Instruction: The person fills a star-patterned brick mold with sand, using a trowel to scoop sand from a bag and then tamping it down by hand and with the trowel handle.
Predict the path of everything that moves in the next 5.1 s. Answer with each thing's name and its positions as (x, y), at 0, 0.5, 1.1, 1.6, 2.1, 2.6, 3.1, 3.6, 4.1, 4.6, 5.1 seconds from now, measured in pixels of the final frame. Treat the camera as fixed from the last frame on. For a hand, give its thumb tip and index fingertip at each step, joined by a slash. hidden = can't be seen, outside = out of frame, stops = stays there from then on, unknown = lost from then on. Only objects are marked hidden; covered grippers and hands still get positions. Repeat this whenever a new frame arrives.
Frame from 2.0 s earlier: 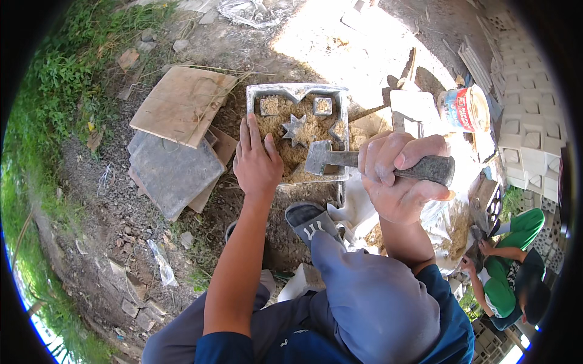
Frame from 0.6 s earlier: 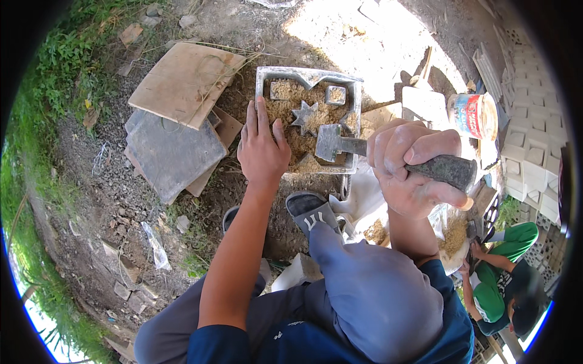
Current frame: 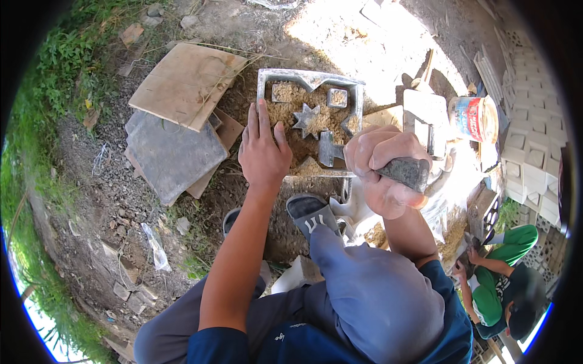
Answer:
flat-headed metal tamping tool: (344, 153) (343, 156) (354, 160) (355, 158) (351, 153) (343, 155) (331, 155) (332, 152) (338, 155) (380, 147) (404, 123)
right hand: (435, 229)/(381, 167) (432, 237)/(385, 177) (423, 241)/(380, 179) (439, 237)/(391, 187) (413, 214)/(382, 182) (410, 219)/(370, 175) (380, 232)/(366, 187) (389, 223)/(355, 177) (381, 195)/(353, 163) (475, 152)/(411, 135) (505, 180)/(450, 141)

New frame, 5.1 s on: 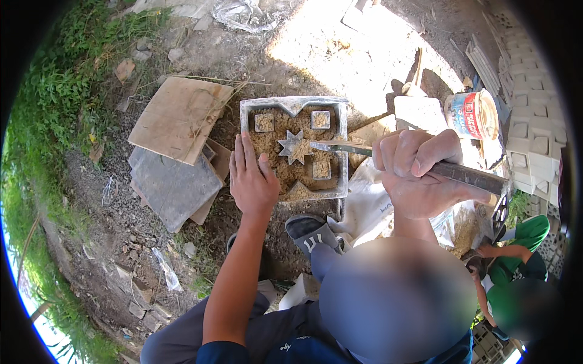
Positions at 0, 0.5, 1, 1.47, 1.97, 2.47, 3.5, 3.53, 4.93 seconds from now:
flat-headed metal tamping tool: (366, 151) (347, 149) (341, 157) (330, 161) (331, 163) (328, 160) (322, 158) (321, 157) (315, 178)
right hand: (489, 197)/(419, 162) (460, 219)/(385, 176) (387, 191)/(360, 179) (422, 198)/(362, 169) (396, 215)/(352, 182) (388, 183)/(361, 176) (374, 170)/(343, 162) (376, 165)/(343, 159) (378, 222)/(346, 201)

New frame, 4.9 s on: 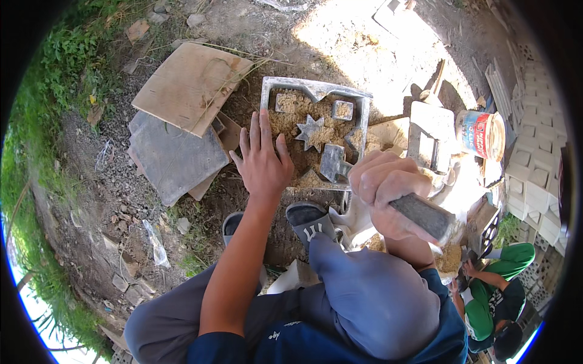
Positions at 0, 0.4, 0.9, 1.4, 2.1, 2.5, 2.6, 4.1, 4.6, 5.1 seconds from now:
flat-headed metal tamping tool: (347, 170) (335, 173) (335, 184) (341, 183) (331, 175) (335, 173) (325, 173) (391, 128) (392, 134) (396, 131)
right hand: (408, 224)/(371, 198) (391, 227)/(373, 205) (420, 261)/(372, 210) (393, 239)/(377, 212) (408, 239)/(362, 196) (405, 244)/(361, 196) (403, 241)/(361, 195) (442, 167)/(403, 151) (461, 192)/(407, 154) (461, 183)/(409, 146)

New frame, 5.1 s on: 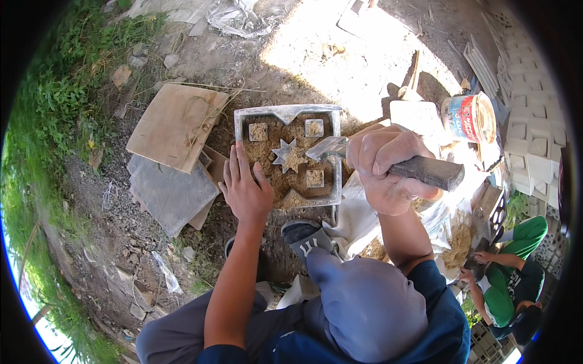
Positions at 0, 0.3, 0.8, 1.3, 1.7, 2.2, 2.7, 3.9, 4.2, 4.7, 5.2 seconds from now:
flat-headed metal tamping tool: (343, 147) (330, 147) (338, 156) (341, 142) (336, 136) (333, 151) (332, 145) (328, 136) (331, 135) (319, 137) (327, 151)
left hand: (255, 166)/(238, 145) (256, 165)/(239, 143) (258, 164)/(241, 142) (272, 166)/(271, 140) (297, 180)/(295, 149) (306, 195)/(303, 153) (305, 196)/(292, 149) (301, 190)/(290, 149) stops
right hand: (418, 188)/(365, 158) (400, 188)/(358, 163) (321, 132)/(337, 153) (332, 100)/(325, 97) (342, 108)/(358, 154) (345, 132)/(356, 168) (334, 141)/(338, 146) (341, 130)/(364, 168) (348, 131)/(354, 155) (334, 136)/(352, 172) (329, 164)/(365, 189)

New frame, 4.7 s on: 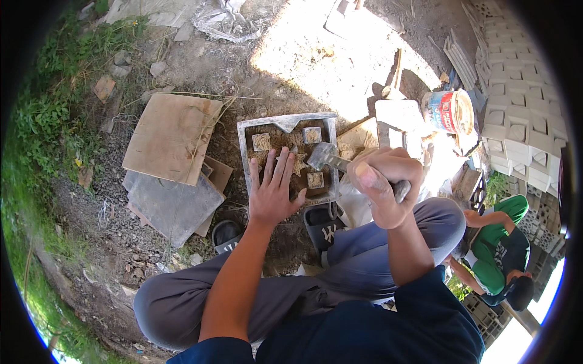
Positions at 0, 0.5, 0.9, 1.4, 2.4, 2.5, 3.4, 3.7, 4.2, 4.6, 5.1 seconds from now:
flat-headed metal tamping tool: (343, 165) (348, 176) (341, 174) (346, 165) (344, 189) (348, 194) (354, 189) (350, 193) (332, 185) (341, 192) (342, 191)
right hand: (359, 168)/(367, 190) (355, 190)/(375, 201) (359, 205)/(383, 210) (368, 158)/(374, 177) (373, 220)/(378, 216) (368, 237)/(381, 229) (405, 212)/(394, 214) (390, 232)/(390, 228) (392, 215)/(376, 217) (403, 221)/(386, 220) (398, 223)/(384, 222)

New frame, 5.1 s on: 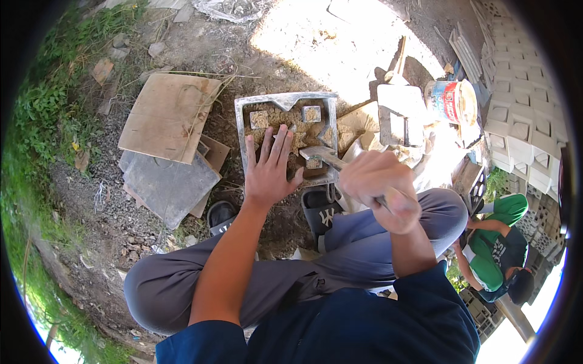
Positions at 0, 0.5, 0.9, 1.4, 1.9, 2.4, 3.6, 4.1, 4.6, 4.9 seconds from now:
flat-headed metal tamping tool: (337, 164) (335, 159) (335, 157) (353, 158) (346, 157) (387, 190) (366, 191) (363, 179) (347, 165) (348, 165)
right hand: (396, 197)/(382, 200) (396, 201)/(380, 204) (402, 182)/(384, 191) (446, 176)/(410, 187) (409, 172)/(386, 182) (451, 202)/(415, 211) (410, 183)/(382, 198) (410, 185)/(385, 202) (379, 156)/(364, 179) (388, 159)/(373, 183)

